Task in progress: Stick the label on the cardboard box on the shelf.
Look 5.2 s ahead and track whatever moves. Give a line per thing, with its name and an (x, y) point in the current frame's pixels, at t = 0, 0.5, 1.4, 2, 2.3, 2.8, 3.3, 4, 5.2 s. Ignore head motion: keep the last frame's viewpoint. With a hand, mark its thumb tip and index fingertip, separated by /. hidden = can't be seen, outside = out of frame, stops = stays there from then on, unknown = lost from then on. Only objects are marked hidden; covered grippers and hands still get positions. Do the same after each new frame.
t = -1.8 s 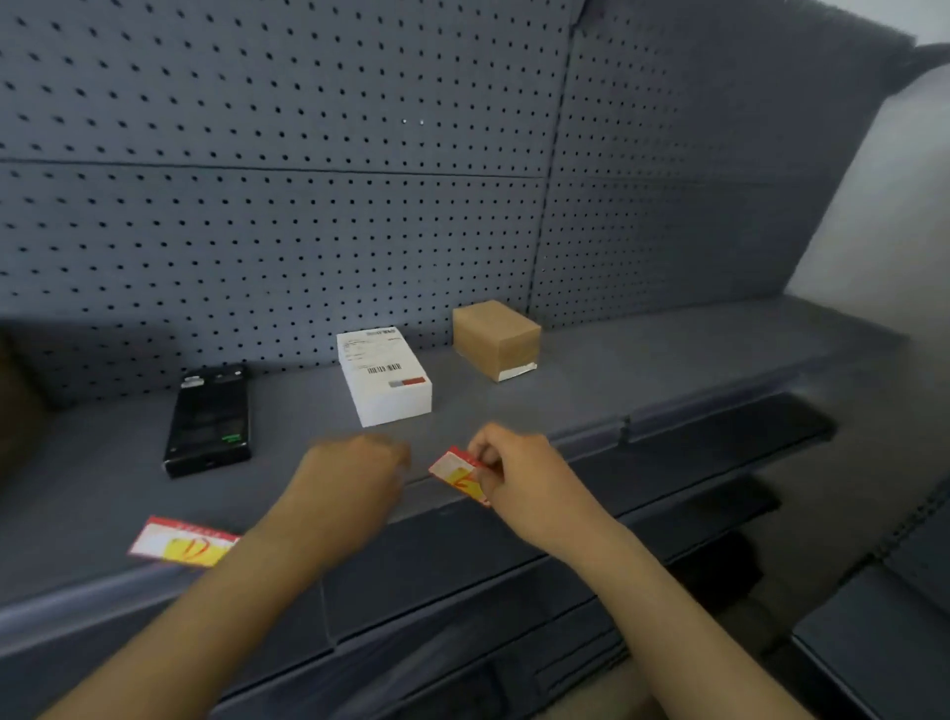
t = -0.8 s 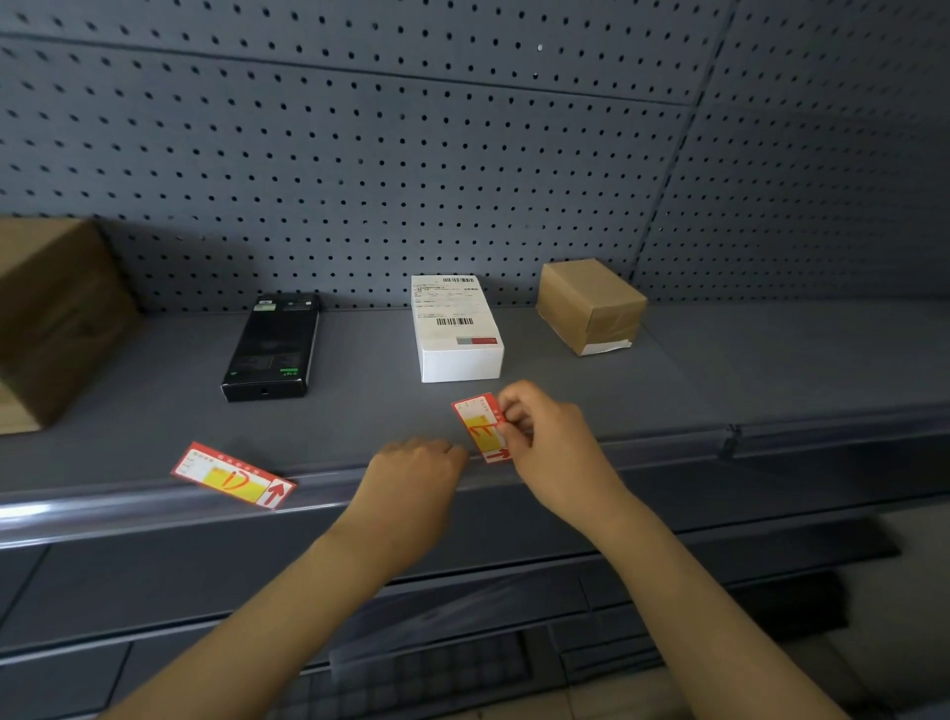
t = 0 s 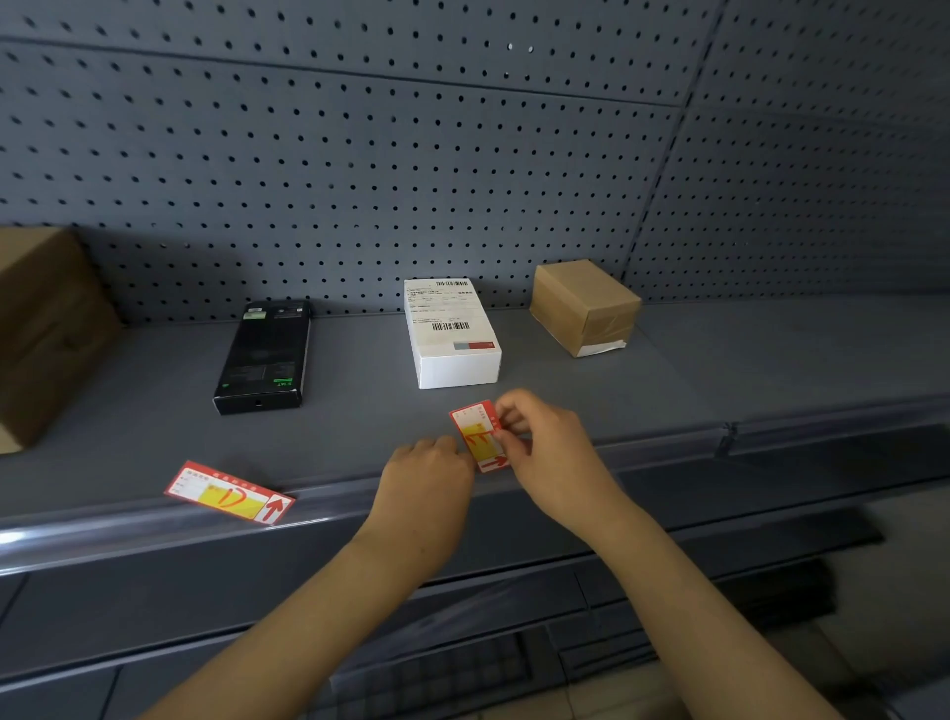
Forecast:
red and yellow label marked E: (481, 435) (466, 456) hidden hidden hidden hidden hidden hidden (466, 455)
left hand: (447, 474)/(461, 455) (440, 483)/(468, 456) outside unknown
right hand: (496, 430)/(490, 419) (480, 455)/(472, 435) outside unknown

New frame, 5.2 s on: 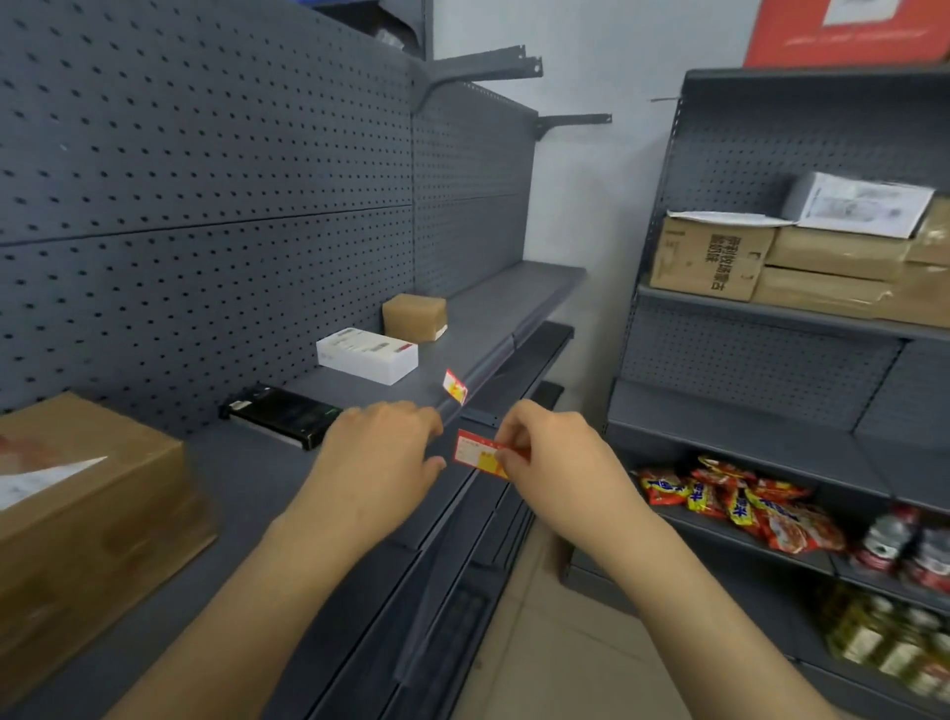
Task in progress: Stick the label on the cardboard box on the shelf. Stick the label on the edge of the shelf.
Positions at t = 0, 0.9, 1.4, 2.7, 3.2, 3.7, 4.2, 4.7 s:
red and yellow label marked F: (481, 453) (551, 340) (527, 325) (495, 330) (493, 337) (501, 346) (502, 347) (500, 358)
left hand: (452, 446)/(446, 417) (542, 329)/(533, 321) (518, 334)/(509, 330) (512, 372)/(508, 363) (501, 350)/(494, 346) (509, 362)/(505, 346) (498, 347)/(501, 343) (494, 352)/(493, 351)
right hand: (504, 446)/(500, 443) (565, 330)/(559, 328) (539, 314)/(535, 316) (503, 323)/(500, 322) (504, 326)/(502, 325) (506, 341)/(497, 334) (510, 340)/(504, 337) (511, 353)/(509, 351)

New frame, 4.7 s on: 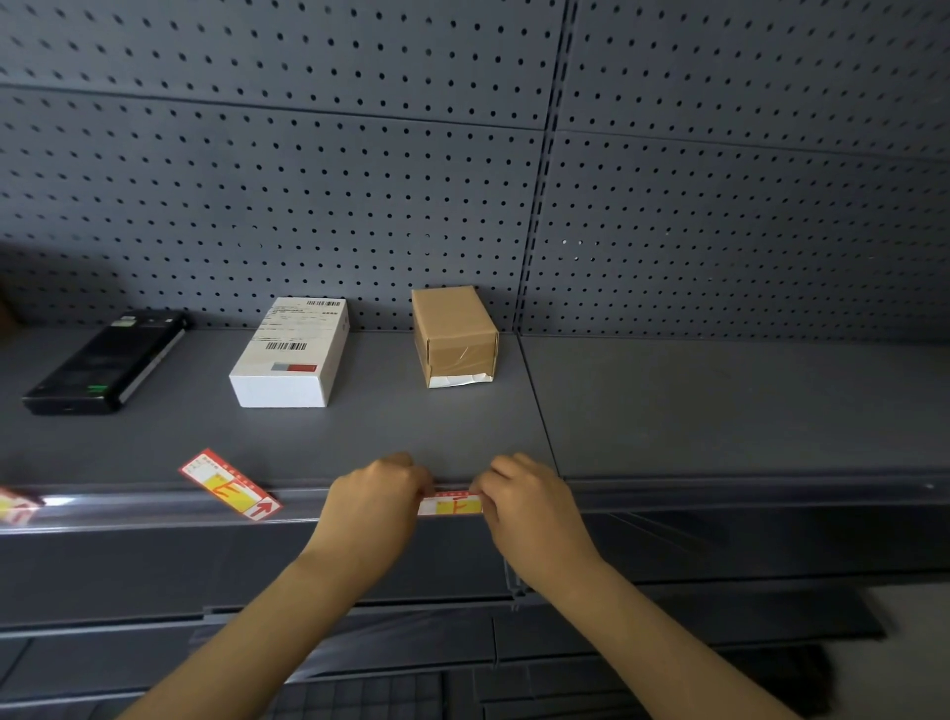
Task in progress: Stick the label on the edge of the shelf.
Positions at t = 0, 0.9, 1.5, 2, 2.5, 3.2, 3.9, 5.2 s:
red and yellow label marked E: (230, 485) (230, 485) (230, 485) (243, 493) (248, 502) (262, 511) (259, 508) (282, 508)
red and yellow label marked D: (16, 508) (16, 508) (16, 508) (16, 508) (16, 508) (16, 508) (16, 508) outside
left hand: (416, 485)/(436, 479) (403, 489)/(416, 477) (257, 448)/(285, 418) (179, 457)/(216, 460) (171, 478)/(198, 486) (187, 507)/(211, 501) (132, 621)/(184, 560) outside
right hand: (492, 512)/(480, 505) (472, 485)/(463, 482) (372, 476)/(361, 470) (247, 496)/(255, 477) (278, 537)/(258, 524) (293, 534)/(275, 523) (276, 595)/(265, 560) outside

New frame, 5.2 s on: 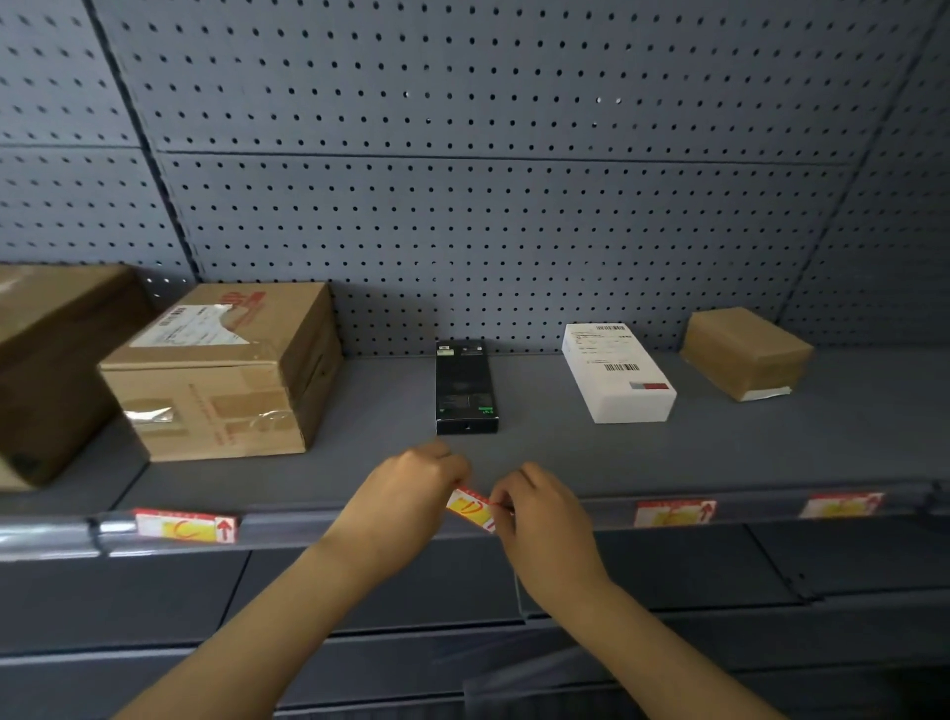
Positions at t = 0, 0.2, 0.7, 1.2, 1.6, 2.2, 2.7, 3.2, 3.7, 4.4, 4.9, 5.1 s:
red and yellow label marked D: (472, 508) (474, 509) (469, 525) (471, 524) (467, 522) (492, 523) stops
red and yellow label marked C: (184, 526) (184, 526) (184, 526) (184, 526) (184, 526) (244, 523) (232, 533) (233, 535) (215, 538) stops
left hand: (431, 492)/(454, 491) (438, 490)/(456, 499) (418, 551)/(440, 540) (392, 582)/(433, 551) (405, 533)/(445, 508) (170, 557)/(200, 525) (121, 565)/(140, 539) (115, 574)/(131, 550) (107, 593)/(142, 566) outside outside outside
right hand: (486, 503)/(487, 495) (502, 502)/(493, 499) (497, 534)/(491, 523) (520, 566)/(502, 545) (515, 532)/(494, 517) (259, 535)/(248, 527) (224, 544)/(204, 543) (243, 552)/(220, 549) (224, 600)/(190, 571) outside outside outside

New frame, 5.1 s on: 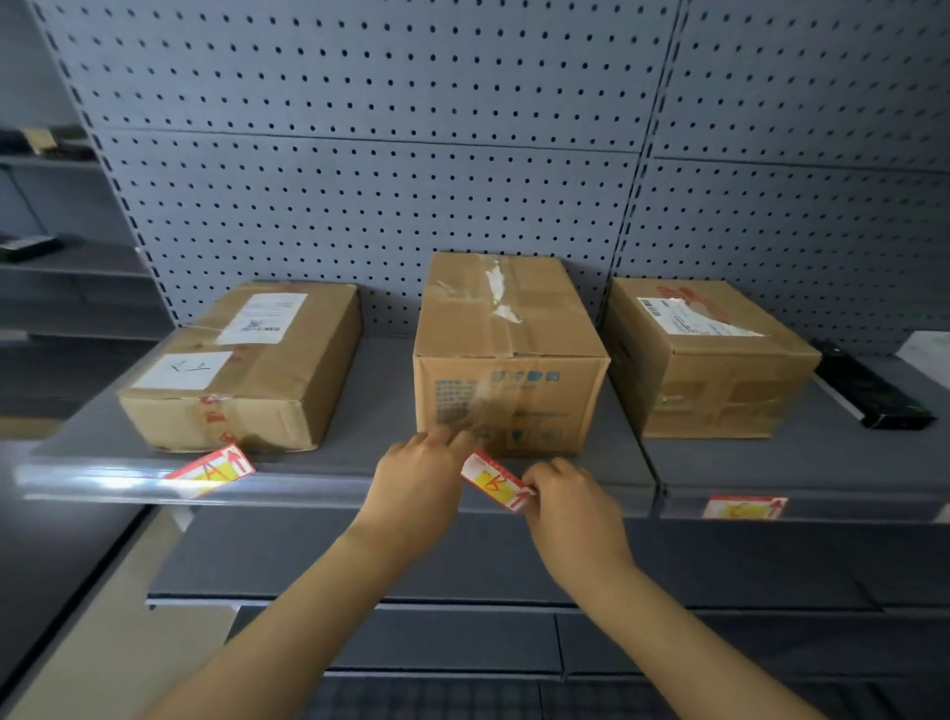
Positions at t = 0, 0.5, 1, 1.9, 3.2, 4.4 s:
red and yellow label marked B: (497, 481) (498, 490) (502, 494) (482, 500) (431, 499) (431, 499)
red and yellow label marked A: (209, 471) (209, 471) (209, 471) (209, 471) (207, 484) (219, 491)
left hand: (431, 510)/(463, 469) (439, 526)/(454, 504) (443, 534)/(461, 506) (419, 539)/(440, 512) (162, 486)/(174, 470) (169, 499)/(187, 487)
right hand: (528, 490)/(524, 478) (543, 489)/(520, 480) (554, 522)/(532, 504) (520, 517)/(504, 508) (225, 465)/(216, 467) (242, 481)/(225, 475)

